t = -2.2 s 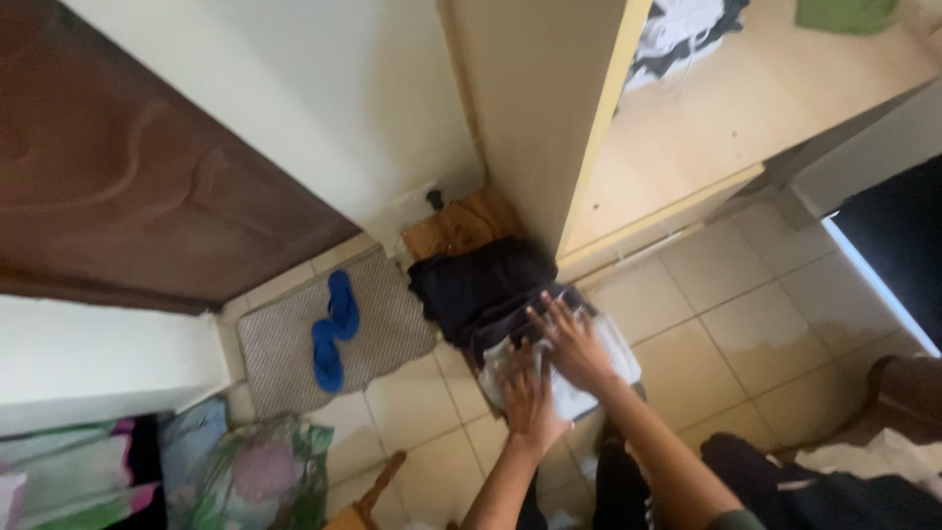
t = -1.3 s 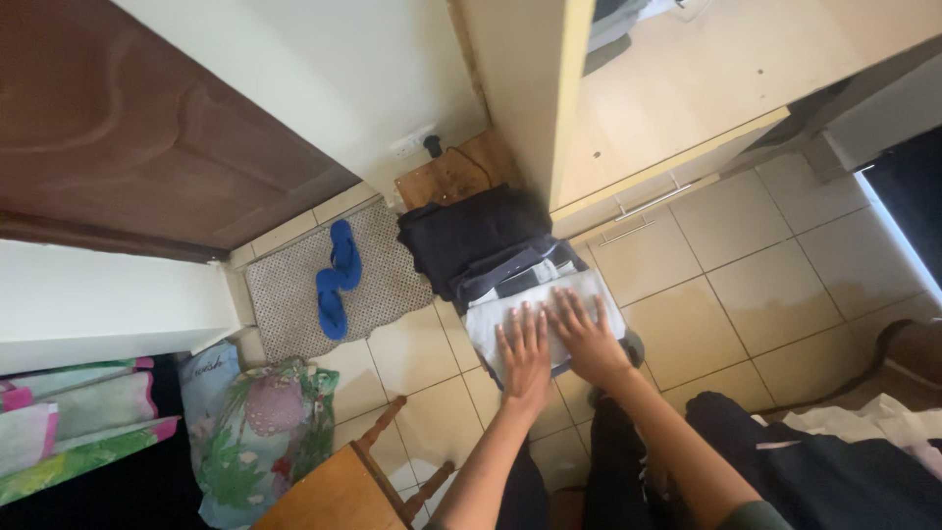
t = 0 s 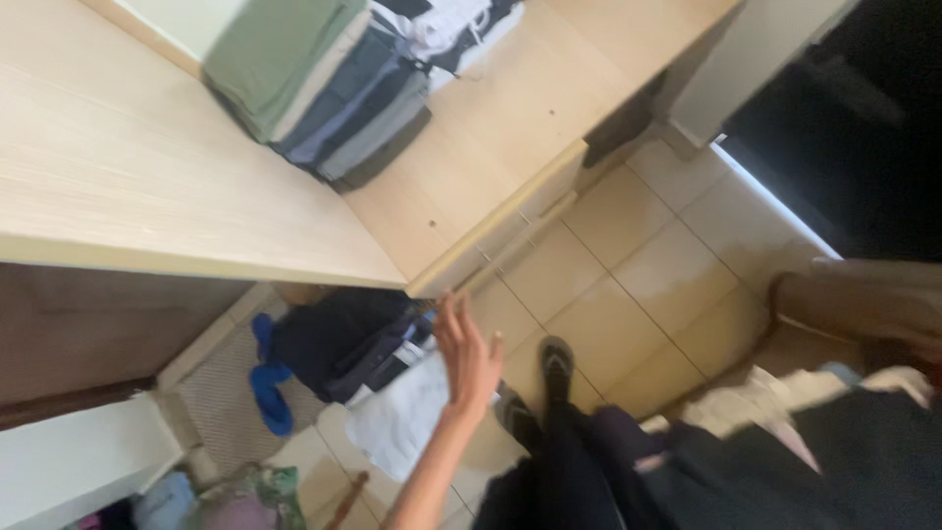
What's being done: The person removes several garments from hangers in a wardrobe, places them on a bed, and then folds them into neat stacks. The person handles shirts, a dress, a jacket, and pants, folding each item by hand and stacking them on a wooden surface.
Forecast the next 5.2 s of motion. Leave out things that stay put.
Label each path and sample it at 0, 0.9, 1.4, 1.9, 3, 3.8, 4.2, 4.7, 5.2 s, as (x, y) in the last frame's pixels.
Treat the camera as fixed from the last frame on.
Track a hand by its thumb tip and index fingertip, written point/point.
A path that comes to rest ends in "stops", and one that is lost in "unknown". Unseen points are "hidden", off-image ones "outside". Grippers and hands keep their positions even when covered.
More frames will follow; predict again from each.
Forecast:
stack of folded pants with green pair on top: (299, 62) (296, 56) (295, 45) (297, 50) (307, 18) (315, 15) (306, 36) (309, 27) (317, 32)
left hand: (504, 340)/(467, 299) (329, 151)/(359, 135) (329, 160)/(348, 133) (336, 159)/(344, 133) (331, 142)/(336, 139) (279, 115)/(296, 97) (233, 82)/(262, 102) (256, 71)/(291, 85) (253, 115)/(284, 95)
right hand: (666, 491)/(638, 410) (363, 93)/(294, 44) (352, 76)/(303, 44) (367, 95)/(313, 47) (381, 83)/outside (382, 73)/outside outside outside outside/(376, 7)

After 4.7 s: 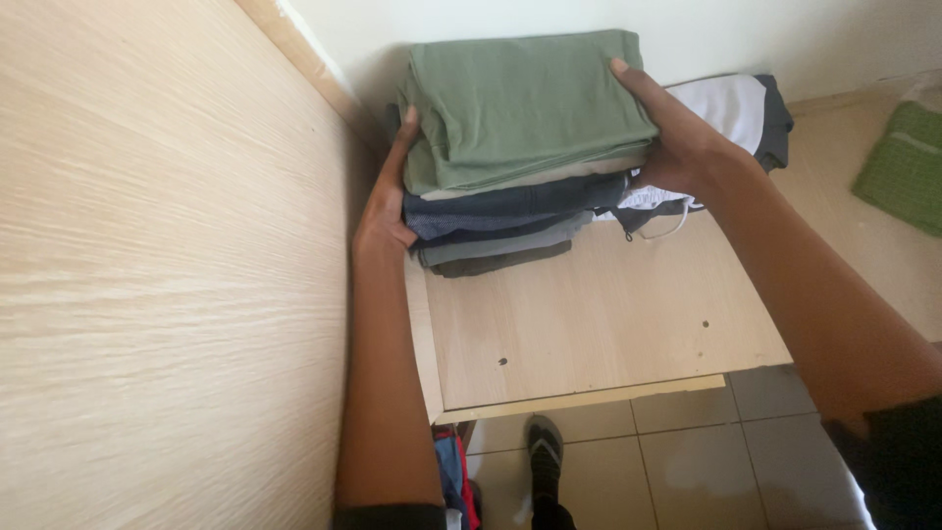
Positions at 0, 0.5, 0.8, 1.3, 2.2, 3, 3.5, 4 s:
stack of folded pants with green pair on top: (527, 121) (536, 154) (566, 204) (695, 481) hidden outside outside outside
left hand: (409, 114)/(438, 126) (371, 167)/(424, 143) (385, 196)/(438, 166) (506, 327)/(583, 327) unknown
right hand: (620, 66)/(607, 86) (651, 114)/(615, 114) (707, 187)/(671, 173) outside/(832, 512) unknown

